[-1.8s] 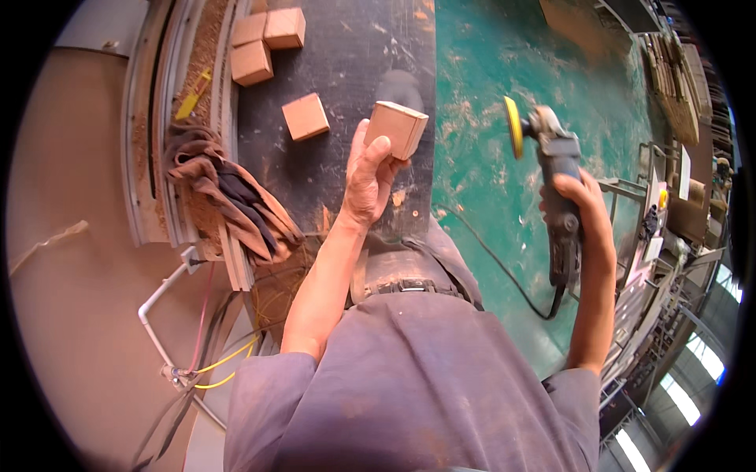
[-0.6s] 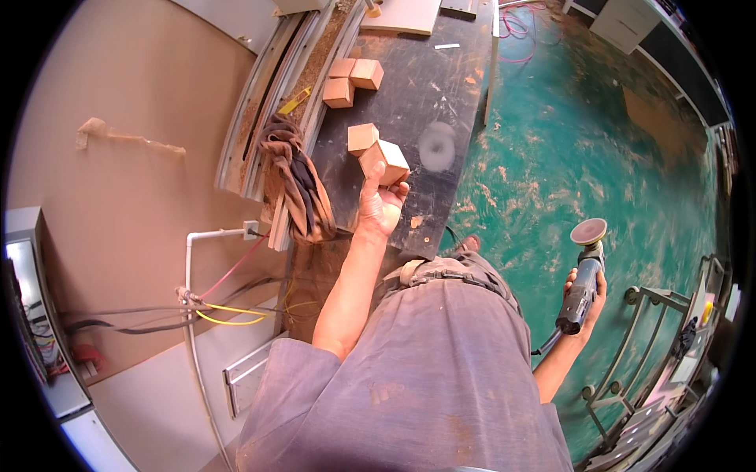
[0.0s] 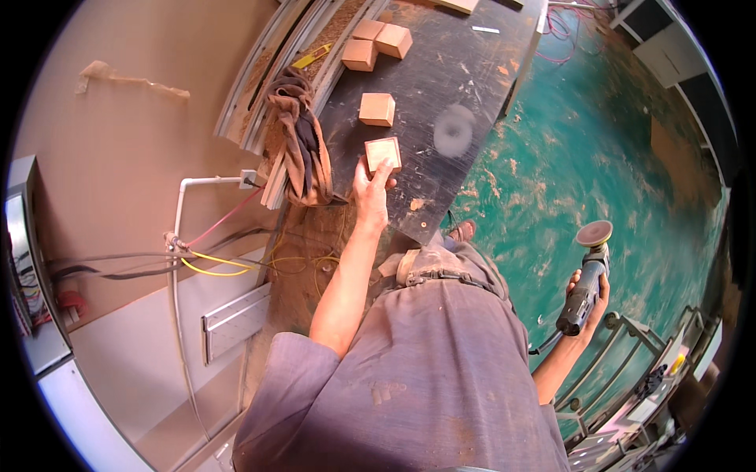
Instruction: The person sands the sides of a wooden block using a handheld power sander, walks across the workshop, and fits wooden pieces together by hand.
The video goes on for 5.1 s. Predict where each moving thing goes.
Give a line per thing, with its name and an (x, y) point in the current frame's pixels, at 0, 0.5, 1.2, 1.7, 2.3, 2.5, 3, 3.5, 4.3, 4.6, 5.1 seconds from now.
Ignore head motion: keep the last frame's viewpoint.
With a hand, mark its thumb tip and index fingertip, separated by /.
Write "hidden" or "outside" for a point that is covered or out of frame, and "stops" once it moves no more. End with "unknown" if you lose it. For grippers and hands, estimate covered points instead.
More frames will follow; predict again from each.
handheld power sander: (587, 281) (623, 224) (612, 134) (603, 148) (423, 281) (412, 323) (435, 278) (393, 187) (367, 173) stops
small wooden box: (383, 155) (380, 158) (380, 158) (380, 158) (380, 158) (380, 158) (386, 152) (489, 48) (564, 71) (567, 84) (543, 94)
left hand: (388, 158)/(381, 149) (404, 178)/(386, 165) (608, 200)/(610, 187) (610, 215)/(592, 185) (486, 289)/(460, 279) (470, 308)/(443, 313) (486, 265)/(462, 280) (441, 207)/(414, 219) (408, 195)/(373, 206) (410, 193)/(375, 205) (416, 186)/(381, 201)
right hand: (604, 270)/(582, 266) (641, 218)/(618, 205) (616, 116)/(596, 119) (599, 114)/(581, 118) (445, 216)/(420, 178) (411, 153)/(367, 121) (403, 145)/(368, 138) (506, 68)/(487, 35) (574, 88)/(559, 67) (575, 100)/(560, 78) (553, 108)/(533, 88)

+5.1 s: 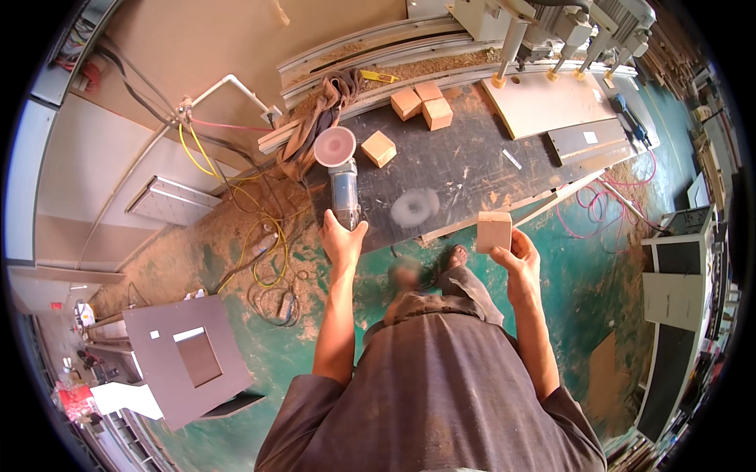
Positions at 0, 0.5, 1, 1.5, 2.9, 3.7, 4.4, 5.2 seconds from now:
small wooden box: (494, 232) (459, 221) (453, 199) (422, 234) (434, 200) (421, 223) (472, 247) hidden
small wooden box: (437, 113) (437, 113) (437, 113) (437, 113) (472, 189) (480, 170) (491, 171) (491, 171)
left hand: (363, 221)/(332, 210) (441, 221)/(421, 207) (428, 190)/(445, 183) (404, 233)/(408, 222) (438, 199)/(409, 193) (398, 208)/(411, 211) (457, 231)/(477, 235) (563, 277)/(554, 267)
right hand: (494, 248)/(500, 225) (471, 234)/(467, 213) (486, 208)/(481, 189) (428, 129)/(450, 105) (474, 207)/(488, 169) (472, 184)/(487, 153) (461, 258)/(481, 218) (575, 280)/(556, 272)

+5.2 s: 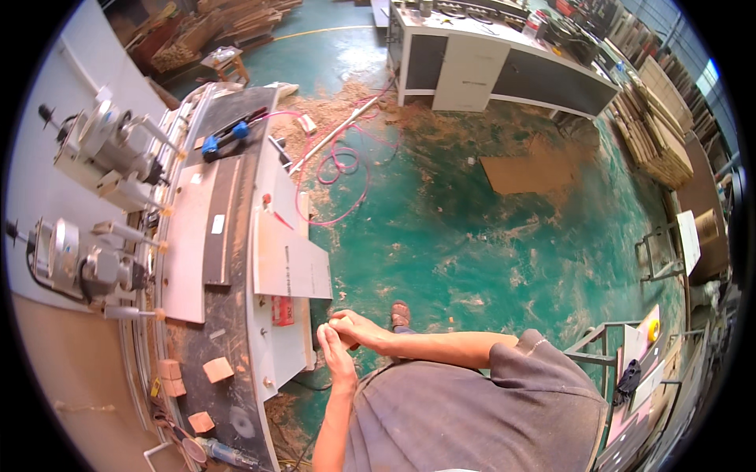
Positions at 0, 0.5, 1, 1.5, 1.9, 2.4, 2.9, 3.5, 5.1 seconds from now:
small wooden box: hidden hidden hidden hidden (281, 264) (278, 219) (321, 101) (319, 69) (275, 42)
left hand: (327, 328)/(326, 317) (415, 273)/(400, 266) (387, 243)/(380, 249) (300, 248)/(300, 256) (271, 262)/(280, 269) (259, 226)/(274, 213) (300, 104)/(318, 94) (305, 70)/(316, 68) (269, 42)/(272, 42)
right hand: (332, 317)/(332, 316) (410, 255)/(403, 274) (383, 230)/(381, 246) (299, 237)/(300, 254) (288, 236)/(293, 239) (431, 232)/(436, 236) (452, 207)/(455, 211) (426, 114)/(430, 115) (349, 30)/(354, 31)

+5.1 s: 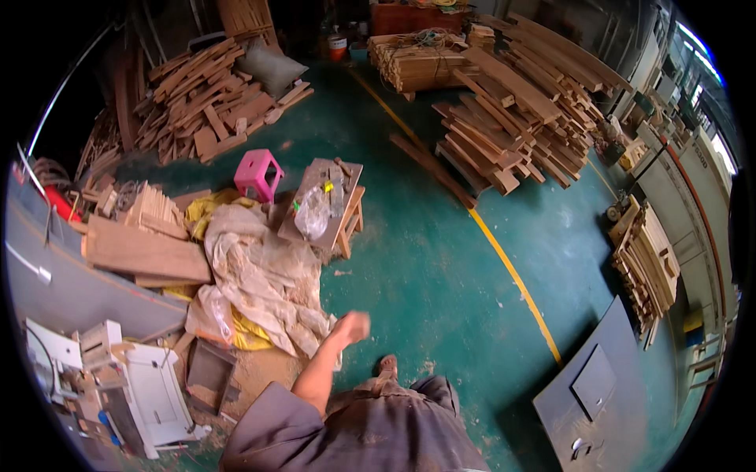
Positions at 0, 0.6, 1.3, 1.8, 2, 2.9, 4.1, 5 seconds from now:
small wooden box: (359, 324) (420, 147) (386, 112) (328, 174) (326, 224) outside outside hidden
left hand: (356, 309)/(363, 314) (400, 138)/(411, 138) (357, 122)/(360, 132) (428, 292)/(423, 301) (460, 308)/(455, 313) outside outside unknown
right hand: (462, 426)/(464, 431) (482, 237)/(484, 243) (388, 98)/(379, 108) (313, 161)/(315, 176) (304, 216)/(314, 234) outside outside unknown

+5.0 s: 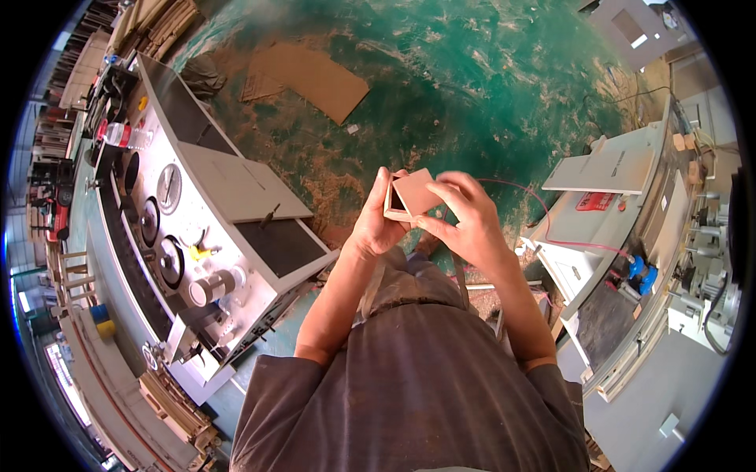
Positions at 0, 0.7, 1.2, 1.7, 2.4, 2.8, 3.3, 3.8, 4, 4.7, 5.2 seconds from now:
small wooden box: (403, 201) (417, 79) (425, 40) (428, 22) (423, 19) (419, 21) (417, 24) stops
square wooden lid: (418, 192) (431, 68) (431, 21) (431, 2) (425, 0) outside (414, 1) (413, 0) (412, 0) outside outside
left hand: (378, 167)/(406, 171) (407, 44)/(432, 55) (413, 11)/(433, 24) outside/(431, 2) outside (392, 0)/(420, 1) (387, 3)/(413, 4) (387, 1)/(418, 5) (388, 1)/(416, 5) (377, 10)/(408, 6) (378, 10)/(408, 6)
right hand: (425, 216)/(434, 184) (433, 90)/(434, 50) (426, 36)/(435, 11) (438, 21)/outside (432, 20)/outside (427, 16)/outside (418, 16)/outside (415, 18)/outside (413, 17)/outside (396, 15)/outside (397, 15)/outside

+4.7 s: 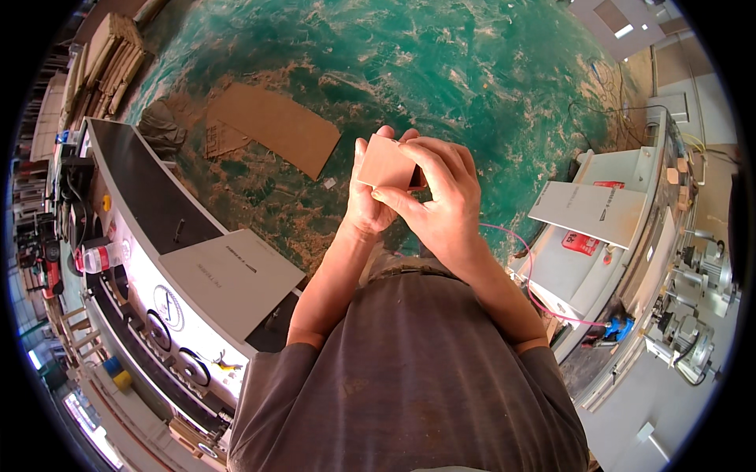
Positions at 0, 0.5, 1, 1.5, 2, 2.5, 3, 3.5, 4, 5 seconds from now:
small wooden box: (395, 169) (397, 167) (387, 166) (396, 175) (394, 175) (391, 177) (391, 182) (399, 211) (401, 221) (323, 208)
square wooden lid: (386, 164) (384, 160) (371, 153) (386, 165) (392, 166) (389, 170) (378, 174) (378, 195) (389, 210) (315, 197)
left hand: (346, 141)/(388, 127) (348, 139)/(388, 128) (327, 140)/(389, 128) (349, 150)/(393, 134) (358, 146)/(398, 137) (361, 148)/(397, 137) (351, 148)/(397, 144) (353, 143)/(420, 162) (370, 135)/(438, 170) (286, 201)/(334, 169)
right hand: (379, 190)/(403, 145) (379, 182)/(405, 142) (421, 178)/(444, 141) (394, 193)/(399, 147) (401, 193)/(404, 154) (400, 196)/(400, 158) (394, 199)/(398, 154) (406, 229)/(399, 167) (409, 237)/(390, 177) (334, 223)/(312, 177)

